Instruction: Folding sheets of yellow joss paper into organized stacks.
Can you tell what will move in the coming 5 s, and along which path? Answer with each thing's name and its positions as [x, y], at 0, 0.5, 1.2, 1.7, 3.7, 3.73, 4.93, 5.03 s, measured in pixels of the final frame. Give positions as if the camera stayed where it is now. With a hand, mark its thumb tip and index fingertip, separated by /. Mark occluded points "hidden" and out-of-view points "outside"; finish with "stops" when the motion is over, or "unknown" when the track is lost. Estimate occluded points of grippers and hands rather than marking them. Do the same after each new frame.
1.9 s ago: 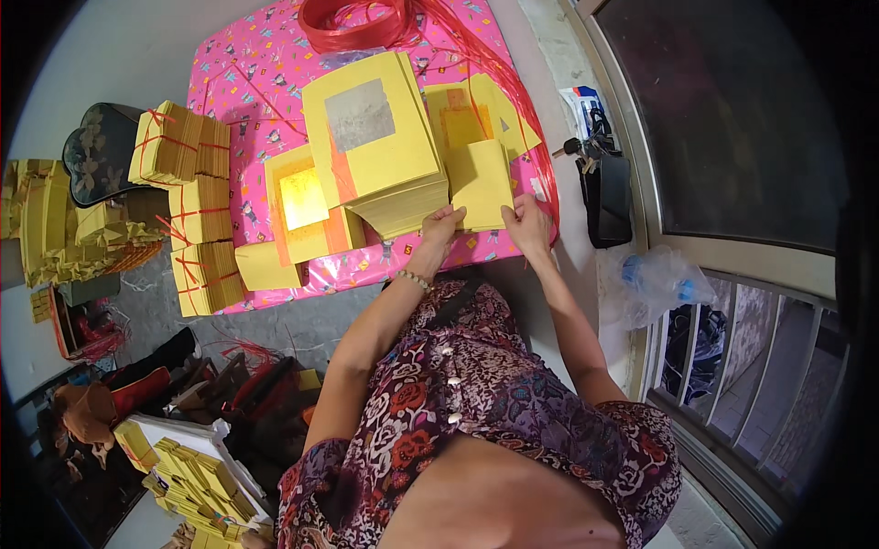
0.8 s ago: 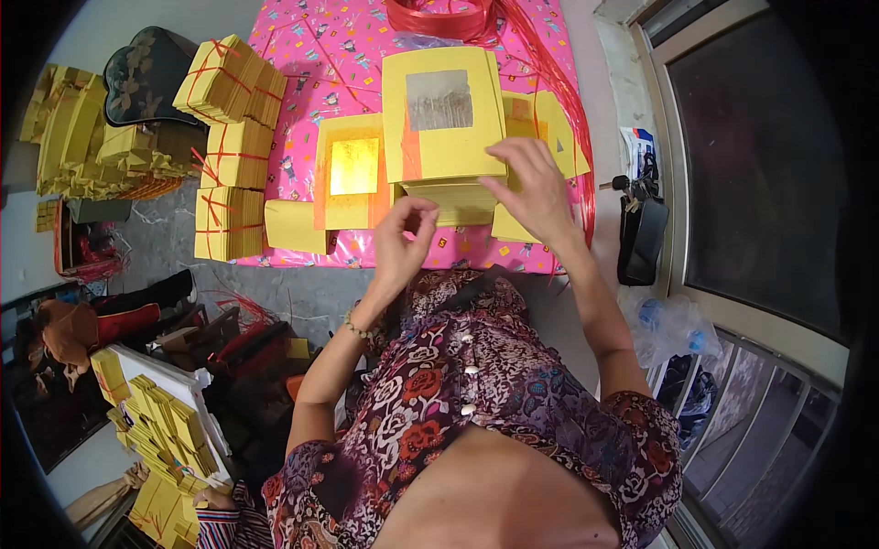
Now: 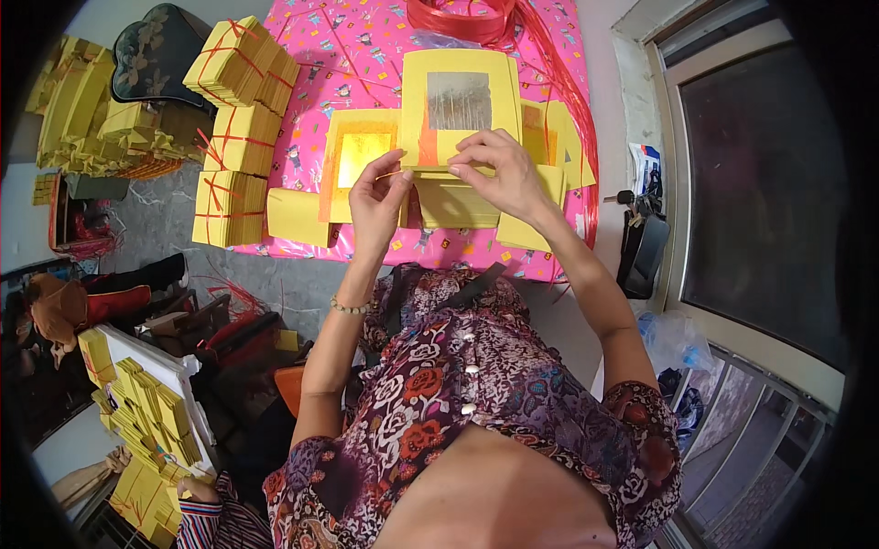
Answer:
yellow joss paper with silver foil: [459, 110] [459, 108] [459, 107] [466, 101] [491, 125] stops
left hand: [410, 172]/[401, 153] [410, 168]/[402, 154] [420, 178]/[401, 149] [414, 138]/[427, 114] [459, 108]/[463, 102] [459, 108]/[464, 103] [472, 123]/[469, 92] [473, 124]/[469, 91]
right hand: [458, 171]/[459, 165] [459, 165]/[460, 163] [457, 165]/[461, 161] [503, 130]/[522, 102] [502, 125]/[491, 112] [502, 125]/[491, 112] [489, 146]/[506, 106] [491, 145]/[508, 107]

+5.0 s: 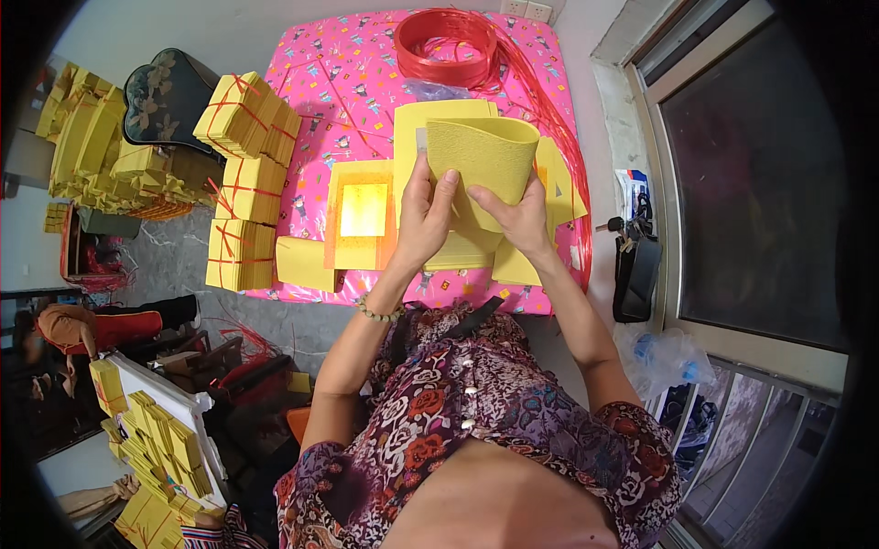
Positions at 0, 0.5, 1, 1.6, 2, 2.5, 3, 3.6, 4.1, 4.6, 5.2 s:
yellow joss paper with silver foil: [478, 169] [479, 174] [474, 186] [480, 223] [484, 249] [502, 271] [515, 277] [516, 263] [520, 256] [551, 160] [545, 160]
left hand: [454, 172]/[450, 142] [454, 174]/[455, 149] [448, 184]/[442, 155] [453, 212]/[456, 197] [459, 237]/[462, 224] [466, 261]/[471, 251] [464, 269]/[466, 259] [466, 263]/[465, 251] [470, 260]/[470, 248] [460, 275]/[465, 269] [401, 285]/[404, 278]
right hand: [473, 190]/[486, 152] [475, 191]/[480, 165] [485, 188]/[479, 168] [519, 182]/[510, 176] [512, 223]/[504, 215] [507, 268]/[500, 266] [498, 303]/[495, 297] [496, 311]/[495, 309] [512, 300]/[510, 297] [558, 184]/[558, 182] [542, 188]/[546, 190]

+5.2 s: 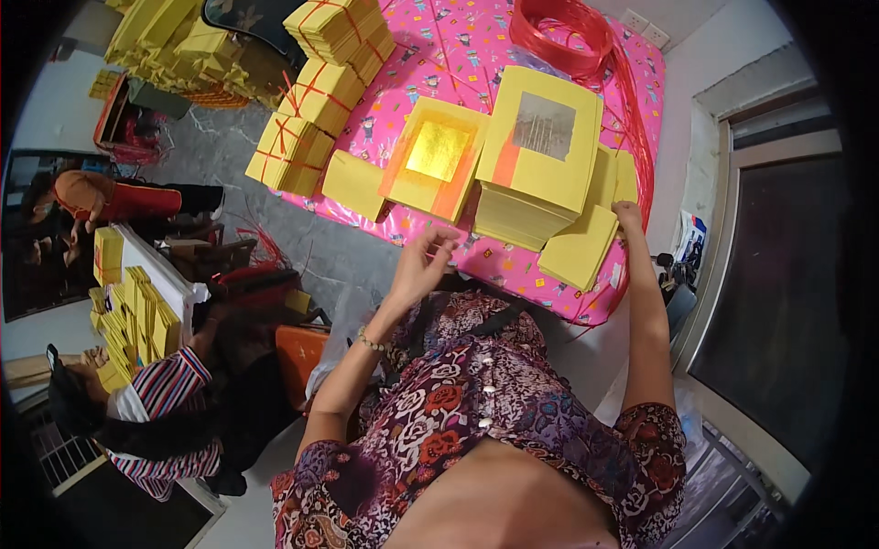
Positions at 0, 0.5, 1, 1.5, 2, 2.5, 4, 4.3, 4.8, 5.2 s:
yellow joss paper with silver foil: [625, 177] [652, 205] stops
yellow joss paper with gold foil: [435, 154] [435, 154] [435, 154] [452, 153] [457, 155] [466, 157] [480, 159] stops
left hand: [450, 244]/[455, 238] [393, 218]/[394, 211] [392, 206]/[390, 186] [407, 206]/[410, 181] [415, 206]/[416, 188] [424, 206]/[427, 188] [434, 209]/[436, 191] stops
right hand: [609, 202]/[611, 205] [537, 223]/[534, 213] [435, 219]/[434, 202] [456, 209]/[461, 209] [466, 208]/[470, 210] [477, 209]/[480, 211] stops

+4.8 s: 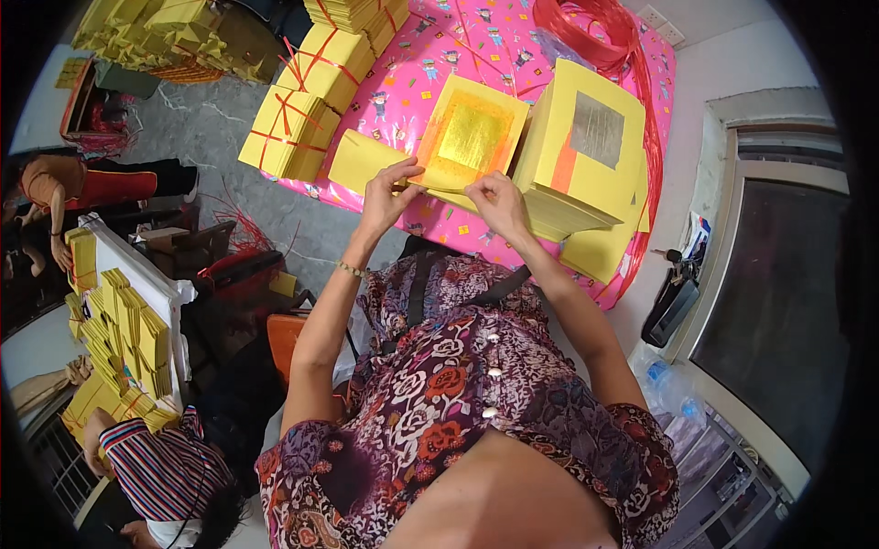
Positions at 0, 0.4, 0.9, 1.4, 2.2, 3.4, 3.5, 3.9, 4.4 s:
yellow joss paper with gold foil: [470, 139] [470, 139] [469, 139] [472, 137] [473, 137] [471, 136] [473, 136] [466, 130] [457, 152]
left hand: [420, 188]/[420, 170] [422, 191]/[420, 171] [423, 182]/[419, 170] [420, 175]/[418, 167] [418, 173]/[420, 165] [421, 177]/[424, 167] [423, 178]/[423, 167] [436, 177]/[452, 156] [415, 169]/[423, 162]
right hand: [470, 190]/[475, 193] [469, 191]/[473, 194] [464, 197]/[473, 190] [459, 205]/[472, 186] [462, 201]/[474, 187] [468, 196]/[472, 187] [470, 196]/[470, 185] [455, 186]/[450, 171] [453, 180]/[518, 129]

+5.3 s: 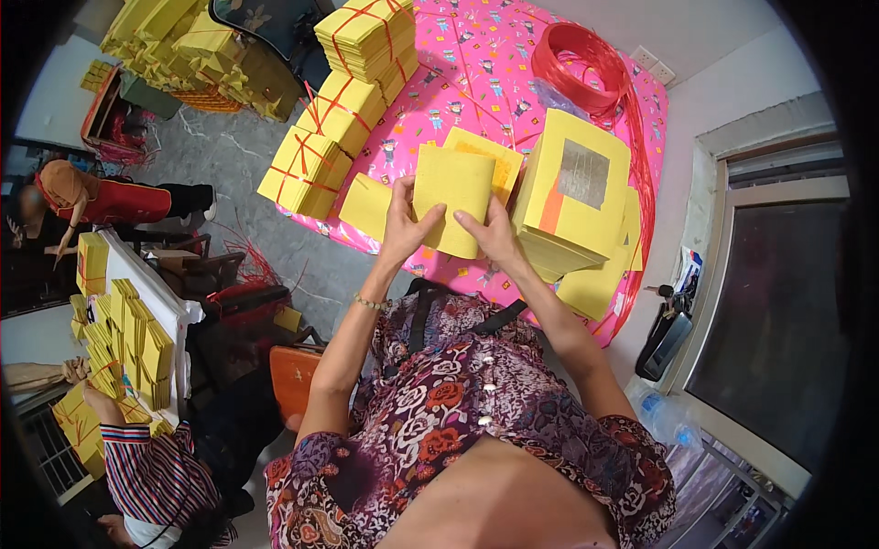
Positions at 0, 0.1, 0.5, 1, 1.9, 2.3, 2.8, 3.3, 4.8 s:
yellow joss paper with gold foil: [452, 199] [454, 199] [452, 200] [454, 209] [462, 217] [467, 218] [468, 226] [451, 254] [374, 251]
left hand: [441, 206]/[427, 176] [444, 202]/[429, 178] [430, 189]/[440, 183] [443, 202]/[439, 176] [451, 197]/[452, 192] [457, 200]/[454, 188] [453, 211]/[446, 187] [439, 236]/[438, 217] [361, 248]/[352, 231]
right hand: [455, 215]/[463, 187] [463, 209]/[463, 190] [470, 205]/[455, 196] [473, 216]/[460, 199] [475, 201]/[466, 195] [482, 204]/[471, 198] [492, 207]/[481, 198] [489, 212]/[481, 221] [417, 270]/[414, 269]

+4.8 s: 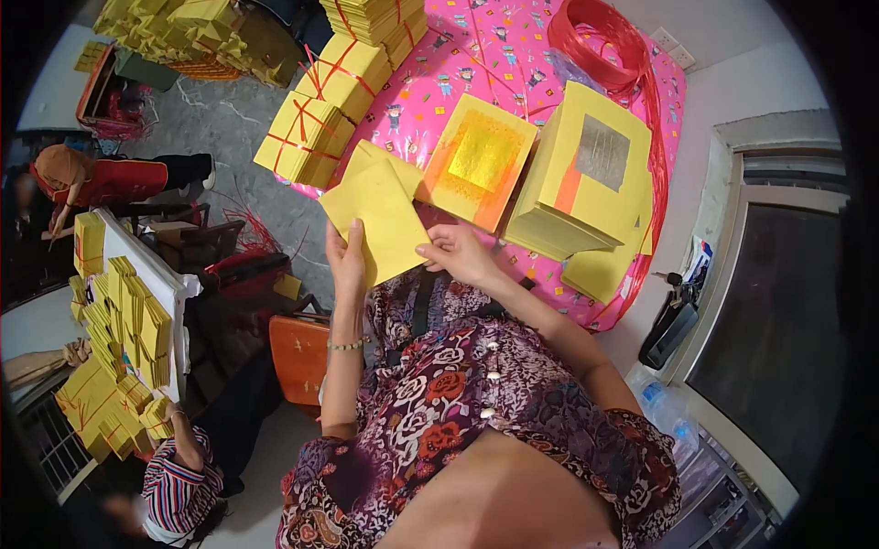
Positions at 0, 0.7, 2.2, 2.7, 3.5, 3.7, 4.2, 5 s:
yellow joss paper with gold foil: [376, 224] [380, 179] [380, 171] stops
left hand: [362, 219]/[353, 201] [368, 183]/[365, 176] [416, 192]/[417, 187] [407, 192]/[406, 181] [408, 195]/[408, 188] [411, 189]/[412, 184] [434, 182]/[427, 169] [427, 187]/[430, 173]
right hand: [421, 244]/[418, 242] [482, 220]/[484, 196] [482, 216]/[489, 215] [484, 215]/[486, 204] [480, 222]/[484, 208] [481, 221]/[483, 211] [478, 226]/[482, 208] [485, 205]/[497, 179]

